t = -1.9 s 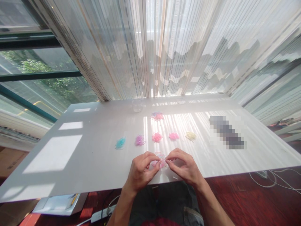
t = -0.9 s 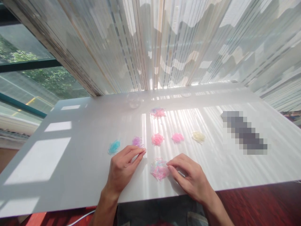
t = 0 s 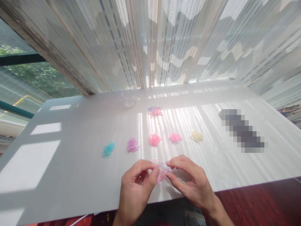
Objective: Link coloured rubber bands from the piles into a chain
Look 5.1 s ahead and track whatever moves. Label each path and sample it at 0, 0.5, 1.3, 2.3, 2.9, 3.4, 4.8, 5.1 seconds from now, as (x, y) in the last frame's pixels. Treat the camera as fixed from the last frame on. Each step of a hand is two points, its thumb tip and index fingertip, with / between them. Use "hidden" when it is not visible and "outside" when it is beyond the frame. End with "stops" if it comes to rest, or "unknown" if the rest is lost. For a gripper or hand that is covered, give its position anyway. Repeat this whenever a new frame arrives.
pink rubber band: (165, 164) (168, 165) (179, 140) hidden hidden hidden hidden hidden
left hand: (156, 168)/(157, 172) (156, 170)/(156, 169) (140, 164)/(142, 164) (140, 166)/(143, 165) (158, 162)/(160, 159) (153, 167)/(155, 167) (146, 171)/(148, 164) (154, 172)/(158, 170)
right hand: (168, 173)/(166, 166) (174, 165)/(171, 166) (183, 139)/(182, 142) (177, 151)/(174, 151) (172, 161)/(168, 162) (170, 165)/(166, 166) (174, 177)/(169, 176) (169, 176)/(164, 175)

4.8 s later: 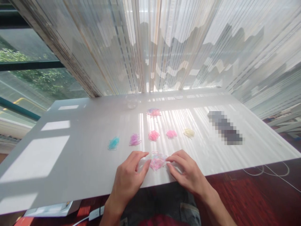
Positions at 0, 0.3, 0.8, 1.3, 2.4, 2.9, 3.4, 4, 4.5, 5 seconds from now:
coral pink rubber band: hidden hidden hidden (158, 157) (160, 148) (161, 146) (161, 148) (162, 146) (160, 141) (153, 134)
left hand: (147, 159)/(149, 154) (154, 160)/(157, 160) (154, 160)/(156, 158) (154, 160)/(156, 159) (157, 152)/(158, 149) (157, 150)/(159, 149) (158, 149)/(159, 150) (158, 148)/(160, 148) (154, 142)/(156, 142) (151, 136)/(151, 137)
right hand: (170, 163)/(166, 162) (166, 163)/(162, 162) (163, 159)/(160, 157) (163, 158)/(160, 158) (164, 150)/(161, 149) (165, 148)/(163, 147) (165, 148)/(163, 144) (165, 148)/(163, 147) (165, 148)/(163, 144) (166, 149)/(163, 149)

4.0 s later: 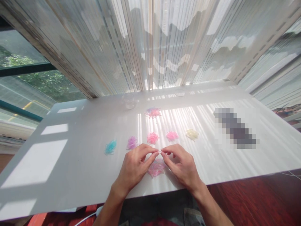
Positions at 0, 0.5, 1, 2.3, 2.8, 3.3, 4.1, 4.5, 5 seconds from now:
coral pink rubber band: (160, 151) (157, 145) (151, 136) hidden hidden hidden hidden hidden hidden
left hand: (156, 153)/(158, 153) (150, 147)/(153, 147) (148, 139)/(149, 139) (150, 167)/(153, 162) (151, 167)/(153, 164) (151, 167)/(153, 162) (148, 165)/(151, 161) stops
right hand: (163, 153)/(161, 153) (164, 152)/(161, 148) (164, 154)/(161, 154) (161, 171)/(159, 168) (158, 160)/(157, 162) (158, 161)/(157, 163) (156, 164)/(155, 160) (157, 162)/(155, 162) (157, 161)/(155, 162)

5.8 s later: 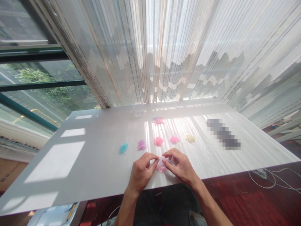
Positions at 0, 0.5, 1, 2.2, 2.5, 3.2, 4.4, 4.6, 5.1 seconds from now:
pale yellow rubber band: hidden (161, 158) (161, 159) (196, 138) (195, 140) (196, 139) hidden hidden hidden
right hand: (164, 160)/(163, 158) (164, 159)/(163, 160) (163, 160)/(161, 160) (199, 137)/(198, 139) (199, 140)/(198, 141) (200, 140)/(198, 141) (167, 161)/(164, 161) stops

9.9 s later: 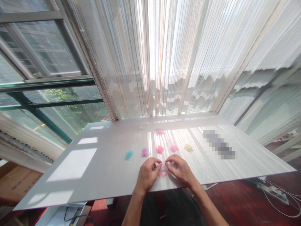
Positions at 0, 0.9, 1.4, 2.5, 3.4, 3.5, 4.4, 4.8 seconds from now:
purple rubber band: hidden hidden (163, 162) (163, 161) (164, 163) (164, 163) (156, 154) (151, 159)
left hand: (161, 164)/(162, 164) (160, 164)/(162, 165) (160, 164)/(162, 165) (160, 164)/(161, 163) (161, 164)/(161, 165) (161, 165)/(162, 165) (153, 155)/(155, 155) (149, 160)/(149, 162)

